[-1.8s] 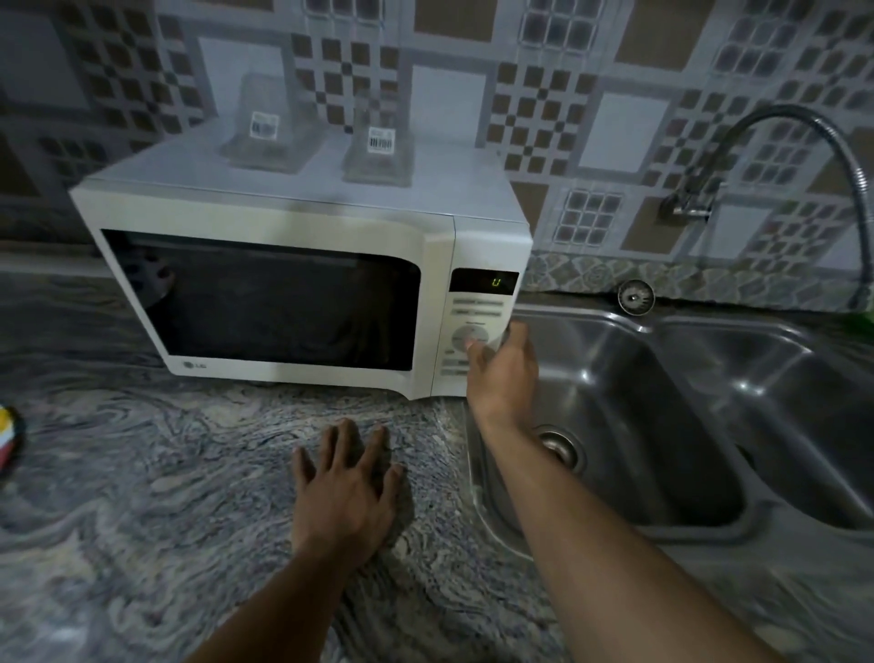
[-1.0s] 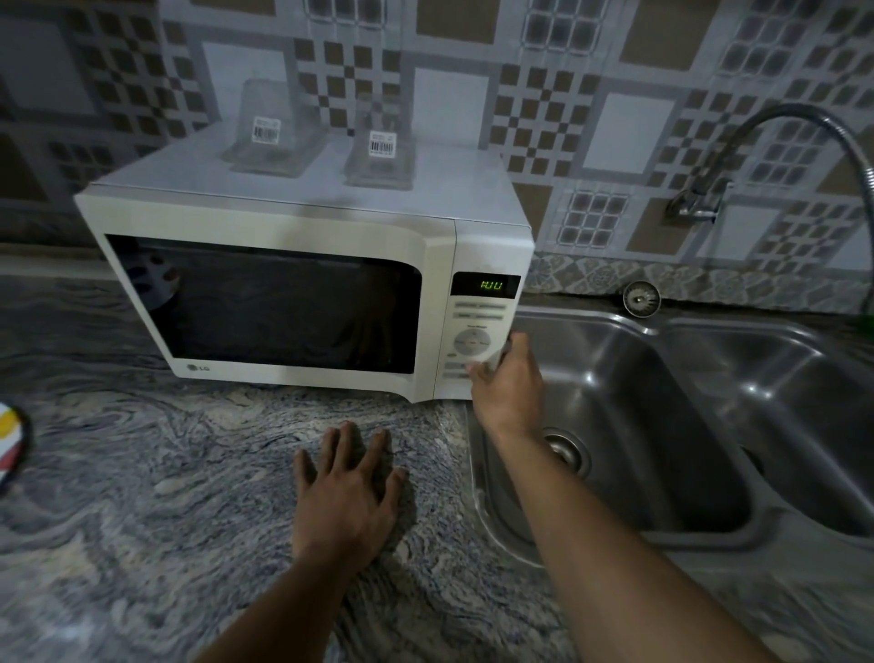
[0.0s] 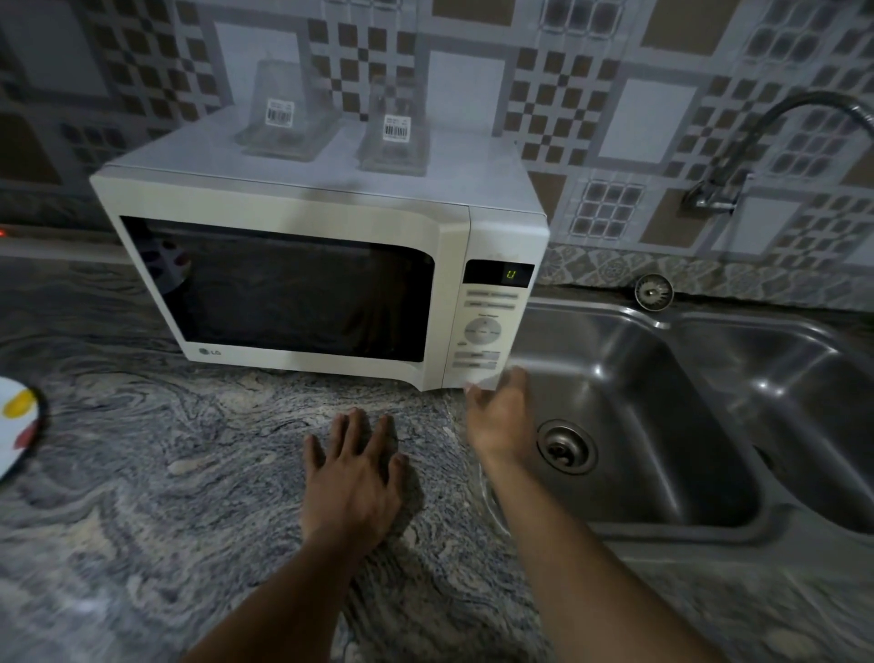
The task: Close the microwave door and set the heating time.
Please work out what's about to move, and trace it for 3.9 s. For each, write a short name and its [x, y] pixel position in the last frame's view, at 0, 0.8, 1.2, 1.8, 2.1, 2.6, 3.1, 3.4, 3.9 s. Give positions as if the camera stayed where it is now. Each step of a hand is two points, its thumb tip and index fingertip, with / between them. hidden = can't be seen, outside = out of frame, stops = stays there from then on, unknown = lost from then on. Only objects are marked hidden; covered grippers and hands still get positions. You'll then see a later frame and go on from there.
right hand: [469, 381]/[499, 370] [440, 464]/[457, 417] [437, 458]/[456, 417] [437, 459]/[456, 417] [436, 459]/[455, 418] [437, 459]/[455, 418] [437, 459]/[455, 419] [435, 462]/[455, 423] [452, 432]/[473, 403]

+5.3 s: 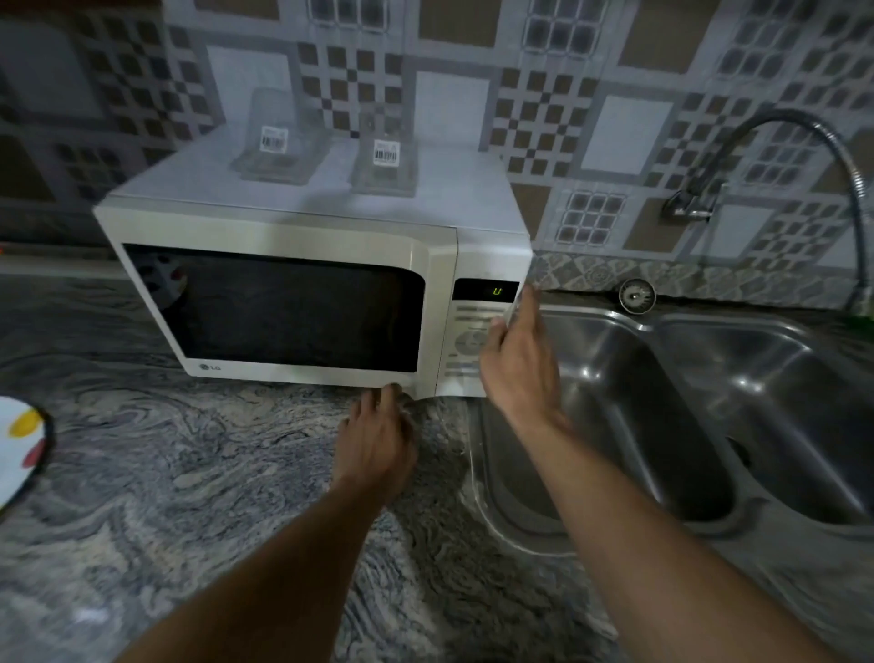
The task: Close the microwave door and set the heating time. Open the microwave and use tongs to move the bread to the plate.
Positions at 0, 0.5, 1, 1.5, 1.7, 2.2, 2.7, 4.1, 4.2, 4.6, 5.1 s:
white microwave door with dark window: [283, 309] [283, 305] [289, 306] [294, 308] [291, 310] [281, 323] [288, 329] [105, 473] [96, 465] [20, 464] outside
left hand: [409, 414]/[395, 384] [439, 302]/[434, 322] [432, 302]/[427, 328] [425, 309]/[427, 334] [431, 317]/[423, 350] [385, 257]/[380, 241] [407, 255]/[397, 225] [140, 288]/[42, 257] [130, 281]/[42, 248] [12, 271]/[11, 273] outside
right hand: [494, 315]/[526, 280] [486, 245]/[486, 228] [488, 248]/[489, 208] [494, 255]/[487, 208] [495, 257]/[490, 208] [489, 256]/[484, 214] [491, 252]/[478, 228] [260, 256]/[275, 205] [238, 250]/[256, 202] [39, 221]/[77, 199] outside

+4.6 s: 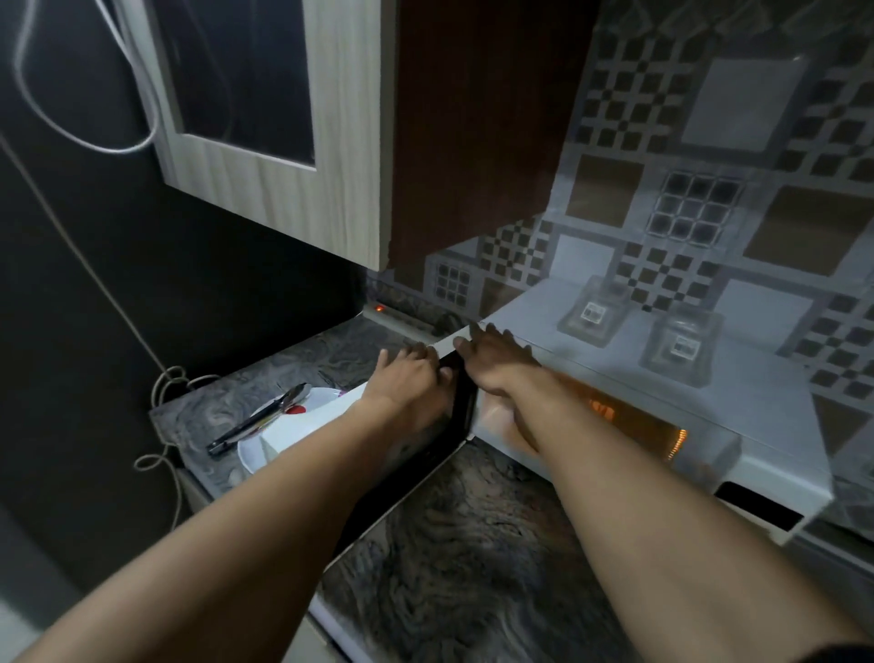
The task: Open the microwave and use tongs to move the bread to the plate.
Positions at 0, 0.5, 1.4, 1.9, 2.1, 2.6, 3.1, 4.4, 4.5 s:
white microwave door with dark window: [396, 465] [373, 448] [366, 419] stops
polka dot plate: [280, 421] [280, 421] [280, 421] [280, 421] [280, 421] [280, 421] [284, 428] [210, 387] [192, 390]
left hand: [446, 368]/[436, 363] [353, 365]/[349, 351] [267, 340]/[277, 319] [266, 356]/[283, 339] [266, 369]/[284, 350] [267, 395]/[287, 370] [265, 398]/[272, 399] [183, 365]/[219, 346] [163, 367]/[205, 348]
right hand: [460, 341]/[471, 327] [412, 343]/[425, 343] [316, 316]/[342, 326] [302, 342]/[340, 324] [303, 370]/[341, 352] [313, 428]/[355, 414] [323, 442]/[362, 444] [260, 408]/[280, 394] [244, 411]/[264, 396]

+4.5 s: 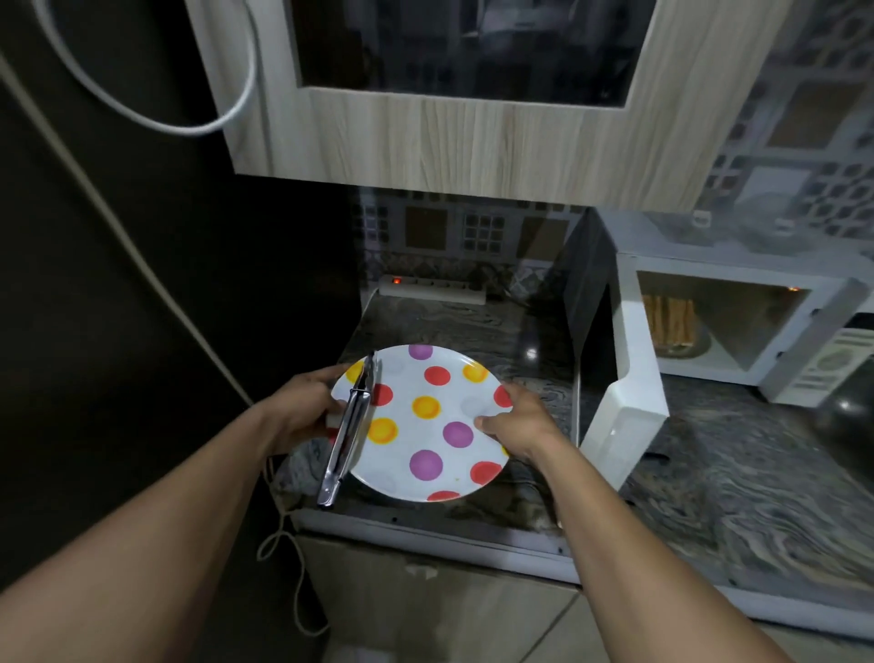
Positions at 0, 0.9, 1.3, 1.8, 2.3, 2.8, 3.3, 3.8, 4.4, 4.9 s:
polka dot plate: [422, 421] [585, 650] outside outside [835, 545] [737, 483] [703, 460] [696, 456] stops
metal tongs: [350, 429] [350, 429] [350, 429] [350, 429] [350, 429] [350, 429] [350, 429] [350, 429] [628, 472] [665, 456]
left hand: [336, 416]/[370, 374] [417, 627]/[494, 568] outside/[738, 657] [852, 660]/outside [749, 510]/[781, 483] [686, 461]/[690, 438] [649, 440]/[654, 417] [653, 426]/[654, 410] [700, 418]/[673, 427] [725, 410]/[711, 419]
right hand: [476, 419]/[484, 396] outside/[713, 652] outside outside outside [799, 480]/[797, 461] [756, 454]/[757, 435] [741, 447]/[741, 438] [742, 444]/[752, 435] [727, 449]/[726, 469]

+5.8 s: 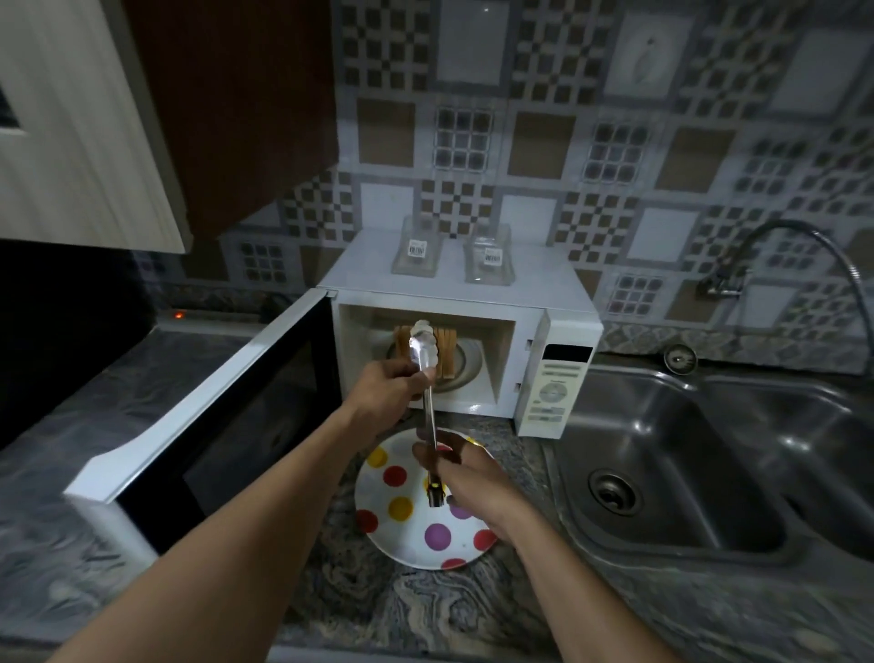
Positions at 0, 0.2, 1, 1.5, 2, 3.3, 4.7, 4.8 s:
metal tongs: [429, 410] [433, 399] [467, 397] [460, 385] [454, 380] [479, 416] [466, 493] [467, 486]
bunch of bread slices: [447, 351] [447, 351] [447, 351] [447, 351] [444, 348] [464, 380] [446, 458] [441, 450]
left hand: [434, 369]/[435, 374] [435, 356]/[440, 363] [382, 473]/[367, 443] [387, 463]/[368, 444] [388, 461]/[368, 442] [381, 463]/[364, 446] [379, 463]/[363, 436] [379, 463]/[363, 436]
right hand: [414, 440]/[416, 434] [431, 414]/[418, 428] [453, 408]/[463, 429] [441, 385]/[463, 392] [436, 380]/[448, 386] [469, 423]/[479, 434] [456, 512]/[480, 506] [458, 506]/[483, 504]

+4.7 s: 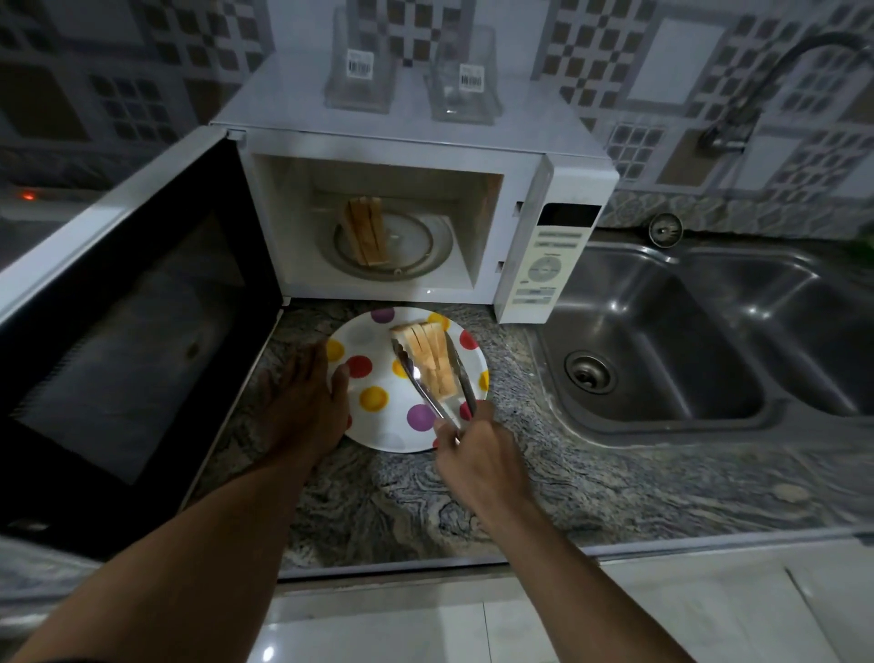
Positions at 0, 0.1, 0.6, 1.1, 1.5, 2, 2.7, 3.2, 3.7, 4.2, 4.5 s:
metal tongs: [440, 390] [440, 382] [426, 280] [383, 252] [378, 254] [385, 256] [392, 314] [393, 377] [405, 396] [405, 404] [408, 391]
bunch of bread slices: [365, 230] [365, 230] [365, 230] [365, 230] [367, 226] [374, 230] [381, 271] [376, 334] [387, 360] stops
left hand: [339, 369]/[315, 339] [339, 369]/[315, 340] [340, 369]/[318, 348] [343, 370]/[320, 356] [341, 366]/[319, 349] [334, 367]/[318, 349] [331, 389]/[307, 352] stops
right hand: [440, 417]/[466, 407] [442, 411]/[470, 404] [422, 300]/[449, 310] [376, 285]/[390, 282] [375, 284]/[387, 274] [377, 288]/[395, 280] [399, 324]/[424, 333] [399, 394]/[429, 391] [405, 421]/[431, 420] [401, 430]/[431, 419] [407, 421]/[438, 411]

